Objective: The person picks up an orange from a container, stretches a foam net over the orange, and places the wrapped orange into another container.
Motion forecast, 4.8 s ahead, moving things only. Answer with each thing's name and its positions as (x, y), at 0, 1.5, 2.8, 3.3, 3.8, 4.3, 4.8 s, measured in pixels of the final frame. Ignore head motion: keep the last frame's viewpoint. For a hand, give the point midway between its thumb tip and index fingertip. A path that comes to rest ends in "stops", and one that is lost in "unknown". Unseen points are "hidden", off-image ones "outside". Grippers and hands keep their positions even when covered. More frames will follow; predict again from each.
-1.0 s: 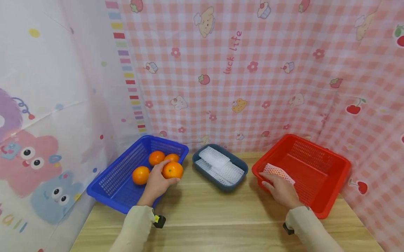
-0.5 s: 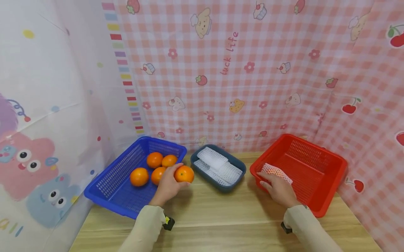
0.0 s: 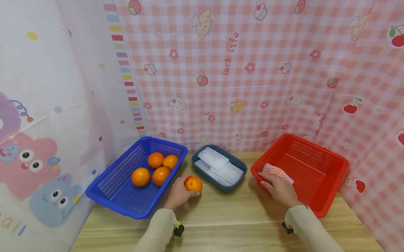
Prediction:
left hand: (195, 180) (192, 169) (173, 174) stops
right hand: (256, 176) (256, 176) (238, 164) (224, 169) (220, 165) (216, 165) (222, 156)

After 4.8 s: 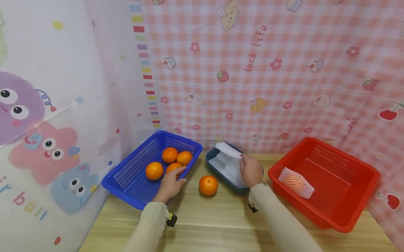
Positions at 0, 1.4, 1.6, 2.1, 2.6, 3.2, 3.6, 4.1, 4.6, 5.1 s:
orange: (208, 185) (208, 185) (208, 185) (208, 185) (208, 185) (208, 185) (208, 185) (208, 184) (207, 184) (207, 170)
white foam net: (230, 151) (220, 171) (217, 174) (214, 185) (219, 185) (222, 188) (223, 190) stops
left hand: (186, 170) (206, 163) (206, 165) (212, 173) (218, 179) (216, 180) (213, 175) (208, 177) (208, 179) (203, 165)
right hand: (238, 156) (232, 178) (227, 185) (223, 178) (222, 180) (218, 183) (219, 186) (221, 188) stops

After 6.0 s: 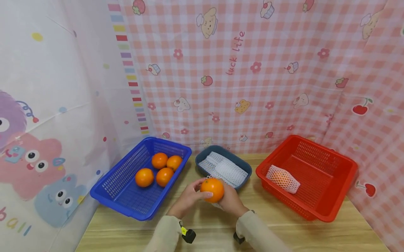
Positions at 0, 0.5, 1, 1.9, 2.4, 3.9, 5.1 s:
orange: (212, 190) (208, 191) (203, 187) (204, 184) (203, 186) (202, 184) (212, 189)
white foam net: (217, 203) (218, 188) (212, 187) (205, 179) (203, 181) (202, 185) (210, 189)
left hand: (210, 183) (206, 183) (203, 181) (199, 175) (200, 177) (199, 178) (193, 172)
right hand: (209, 187) (214, 183) (215, 178) (211, 180) (211, 178) (207, 187) (209, 186)

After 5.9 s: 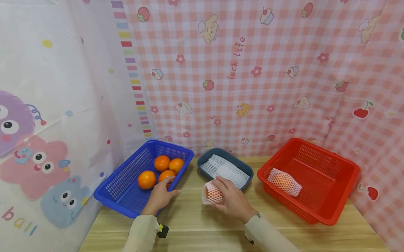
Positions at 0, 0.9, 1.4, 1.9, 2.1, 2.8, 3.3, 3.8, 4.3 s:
orange: (214, 193) (260, 169) (286, 175) (304, 184) (305, 187) (308, 196) stops
white foam net: (213, 193) (258, 169) (285, 174) (303, 184) (304, 187) (309, 195) stops
right hand: (210, 190) (255, 168) (280, 172) (297, 181) (298, 186) (296, 181) (261, 178) stops

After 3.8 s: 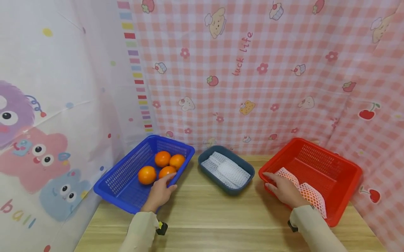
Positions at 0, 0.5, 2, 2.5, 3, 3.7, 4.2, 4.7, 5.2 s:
orange: (147, 175) (147, 175) (149, 174) (155, 158) (173, 147) (197, 168) (200, 179) (201, 186) (201, 188)

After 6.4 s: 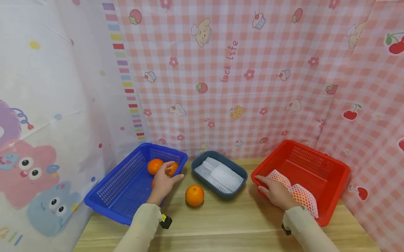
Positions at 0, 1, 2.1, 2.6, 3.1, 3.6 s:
white foam net: (227, 176) (227, 176) (227, 176) (220, 173) (220, 171) (217, 168)
left hand: (180, 166) (174, 179) (173, 178) unknown
right hand: (253, 180) (252, 178) (220, 174) (223, 176) (227, 172) (224, 168)

